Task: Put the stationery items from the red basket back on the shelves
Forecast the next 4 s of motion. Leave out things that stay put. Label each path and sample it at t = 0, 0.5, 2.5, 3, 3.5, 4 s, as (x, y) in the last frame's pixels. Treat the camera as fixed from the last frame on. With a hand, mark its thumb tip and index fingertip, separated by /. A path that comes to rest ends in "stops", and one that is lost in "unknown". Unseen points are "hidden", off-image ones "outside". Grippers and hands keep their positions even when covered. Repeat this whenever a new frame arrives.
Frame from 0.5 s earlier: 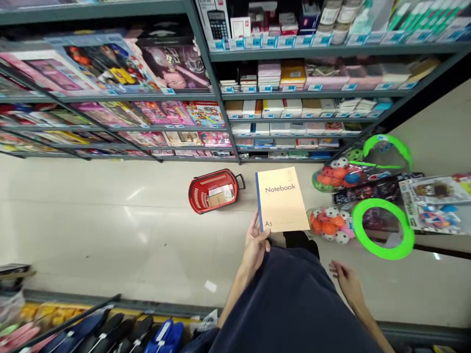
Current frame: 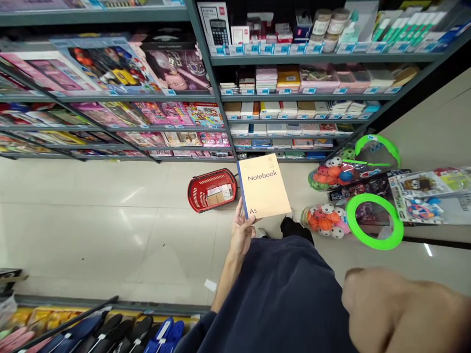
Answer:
tan A5 notebook with blue spine: (264, 186) (267, 188) (283, 135) (284, 143) (298, 138) (306, 131)
left hand: (257, 217)/(239, 197) (259, 219)/(243, 196) (270, 141)/(272, 144) (278, 153)/(273, 145) (291, 149)/(287, 139) (296, 142)/(296, 131)

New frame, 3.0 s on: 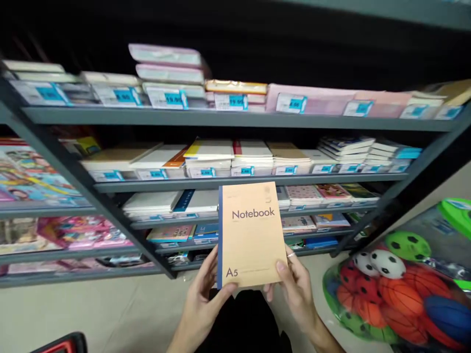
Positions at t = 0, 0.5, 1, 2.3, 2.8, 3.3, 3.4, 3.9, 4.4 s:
tan A5 notebook with blue spine: (251, 234) (292, 216) (306, 195) (288, 153) stops
left hand: (231, 281)/(217, 244) (278, 261)/(258, 220) (289, 228)/(282, 194) (273, 158)/(269, 162) (272, 158)/(266, 162) (272, 157)/(267, 164) (272, 157)/(266, 164) (271, 159)/(269, 163) (271, 169)/(270, 168)
right hand: (277, 261)/(269, 241) (325, 253)/(326, 223) (331, 219)/(334, 201) (302, 154)/(308, 162) (297, 152)/(315, 166) (298, 156)/(307, 160) (298, 156)/(306, 160) (300, 154)/(302, 161) (300, 162)/(297, 165)

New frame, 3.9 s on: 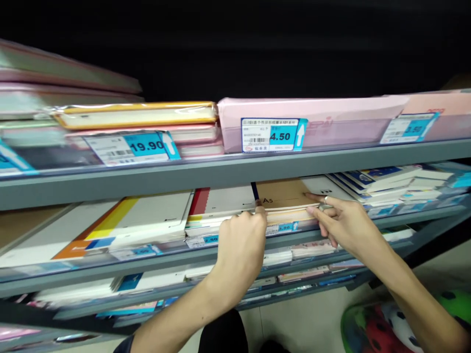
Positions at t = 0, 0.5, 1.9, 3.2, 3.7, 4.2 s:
left hand: (257, 216)/(254, 218) (257, 232)/(257, 224) outside unknown
right hand: (303, 209)/(307, 209) (304, 224)/(300, 221) outside outside unknown

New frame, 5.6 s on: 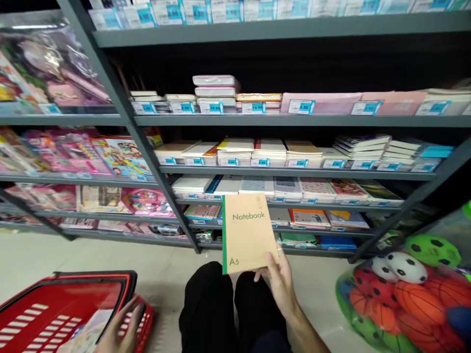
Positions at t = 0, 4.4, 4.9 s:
tan A5 notebook with blue spine: hidden (119, 344) (103, 350)
left hand: (154, 293)/(154, 284) (141, 318)/(138, 322) unknown
right hand: (265, 249)/(264, 233) (140, 318)/(132, 327) (147, 330)/(149, 329)

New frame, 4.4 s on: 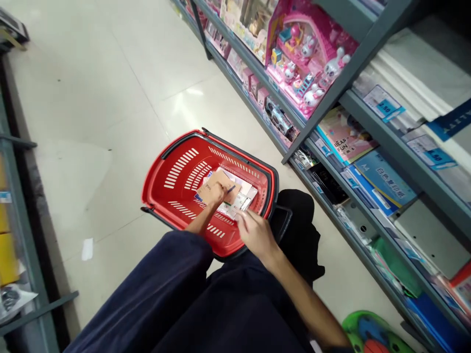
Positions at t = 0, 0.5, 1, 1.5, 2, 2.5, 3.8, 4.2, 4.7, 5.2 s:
tan A5 notebook with blue spine: (219, 186) (212, 183) (198, 172) outside hidden hidden hidden hidden hidden hidden
right hand: (240, 215)/(233, 210) (234, 199)/(235, 198) (229, 170)/(227, 168) (450, 211)/(430, 167) unknown

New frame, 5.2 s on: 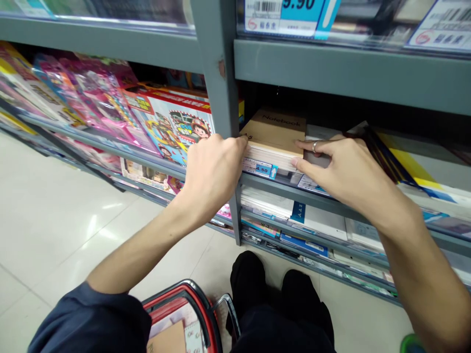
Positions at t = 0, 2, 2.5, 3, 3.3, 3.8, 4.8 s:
tan A5 notebook with blue spine: (274, 130) hidden hidden (312, 152) (312, 152) hidden hidden
tan A5 notebook with green spine: (167, 340) hidden (172, 338) (255, 285) outside outside outside
right hand: (297, 162)/(294, 148) outside outside/(167, 330) outside unknown

